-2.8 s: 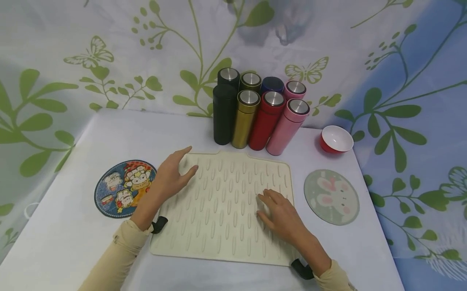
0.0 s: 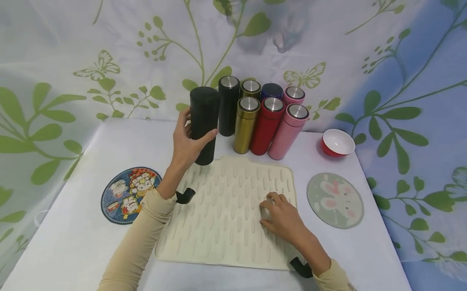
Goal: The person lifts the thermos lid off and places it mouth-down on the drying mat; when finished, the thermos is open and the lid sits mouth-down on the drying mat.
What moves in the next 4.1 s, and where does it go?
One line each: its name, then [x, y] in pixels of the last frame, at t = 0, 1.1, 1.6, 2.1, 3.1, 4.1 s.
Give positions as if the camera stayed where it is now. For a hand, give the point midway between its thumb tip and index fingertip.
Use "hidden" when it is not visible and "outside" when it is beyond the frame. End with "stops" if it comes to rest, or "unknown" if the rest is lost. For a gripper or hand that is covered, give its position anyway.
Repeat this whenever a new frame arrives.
black thermos body: [204, 132] [197, 176] [207, 186] [202, 192] [201, 194] [196, 185]
all-black thermos lid: [204, 98] [234, 167] [251, 180] [246, 187] [244, 190] [250, 184]
left hand: [209, 119] [219, 174] [230, 185] [228, 193] [228, 192] [214, 183]
right hand: [264, 215] [257, 195] [242, 179] [237, 187] [238, 191] [246, 190]

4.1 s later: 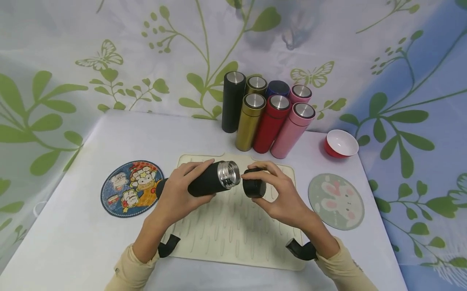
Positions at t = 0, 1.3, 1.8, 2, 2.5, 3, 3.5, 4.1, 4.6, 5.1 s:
black thermos body: [198, 182] [162, 168] [152, 168] [149, 168] [137, 161] [119, 134] [100, 107] [98, 99] stops
all-black thermos lid: [254, 183] [198, 173] [192, 171] stops
left hand: [217, 180] [169, 161] [159, 161] [155, 162] [141, 154] [119, 125] [99, 97] [93, 88] [94, 87] [98, 95]
right hand: [250, 188] [197, 173] [193, 172] [193, 172] [215, 180] [255, 205] [270, 224] stops

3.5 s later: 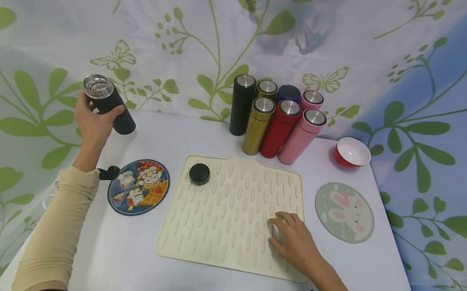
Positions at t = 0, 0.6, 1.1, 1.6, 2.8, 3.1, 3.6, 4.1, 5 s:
black thermos body: [241, 112] [241, 112] [241, 112] [241, 112] [241, 112] [241, 112] [240, 111] [234, 113] [202, 117]
black lid with silver top: [245, 82] [245, 82] [245, 82] [245, 82] [245, 82] [245, 82] [244, 83] [232, 88] [194, 80]
left hand: [111, 96] [105, 87] [107, 86] [110, 93] [219, 104] [235, 103] [244, 100] [238, 102] [208, 102]

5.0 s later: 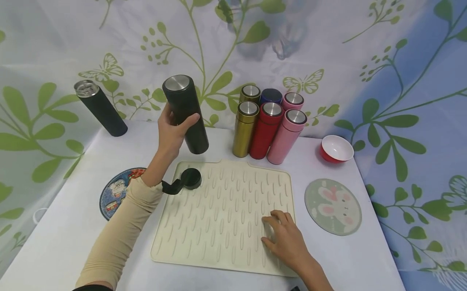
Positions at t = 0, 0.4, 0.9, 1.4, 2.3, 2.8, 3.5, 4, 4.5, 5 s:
black thermos body: [189, 122] [180, 144] [181, 168] [190, 202] [187, 213] [183, 215] [191, 219] [189, 204] [186, 207] [188, 210]
black lid with silver top: [179, 86] [182, 115] [204, 158] [235, 204] [235, 212] [229, 220] [232, 224] [236, 204] [232, 209] [233, 213]
left hand: [194, 107] [189, 132] [196, 166] [220, 202] [220, 214] [216, 217] [221, 224] [221, 205] [219, 209] [220, 212]
right hand: [266, 231] [264, 229] [258, 217] [239, 199] [227, 212] [222, 221] [225, 231] [227, 205] [224, 211] [225, 215]

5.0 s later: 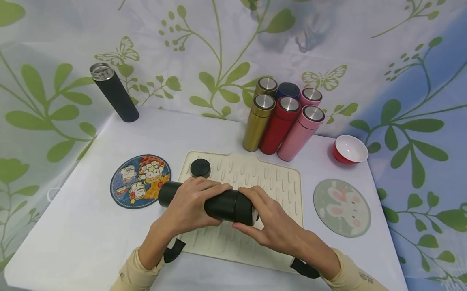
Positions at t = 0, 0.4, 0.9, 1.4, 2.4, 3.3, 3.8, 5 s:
black thermos body: [198, 200] [198, 203] [197, 213] [194, 217] [190, 203] [187, 215] [165, 192] [133, 169]
black lid with silver top: [245, 208] [240, 213] [235, 222] [230, 225] [239, 207] [228, 215] [234, 205] [189, 206]
left hand: [230, 205] [228, 211] [227, 222] [225, 227] [223, 207] [216, 216] [179, 193] [146, 164]
right hand: [237, 209] [234, 215] [229, 227] [225, 233] [230, 208] [226, 218] [232, 205] [189, 209]

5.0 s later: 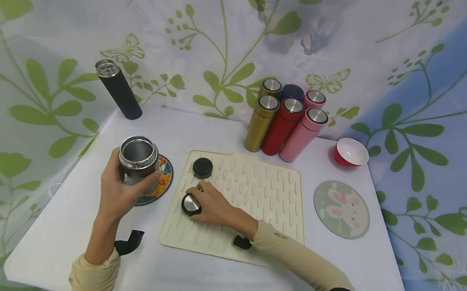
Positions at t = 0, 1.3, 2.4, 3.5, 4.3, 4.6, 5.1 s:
black thermos body: [139, 166] [112, 116] [109, 108] stops
left hand: [151, 161] [112, 106] [105, 96] [161, 126] [231, 126] [249, 125] [263, 121]
right hand: [191, 207] [263, 220] [285, 234] stops

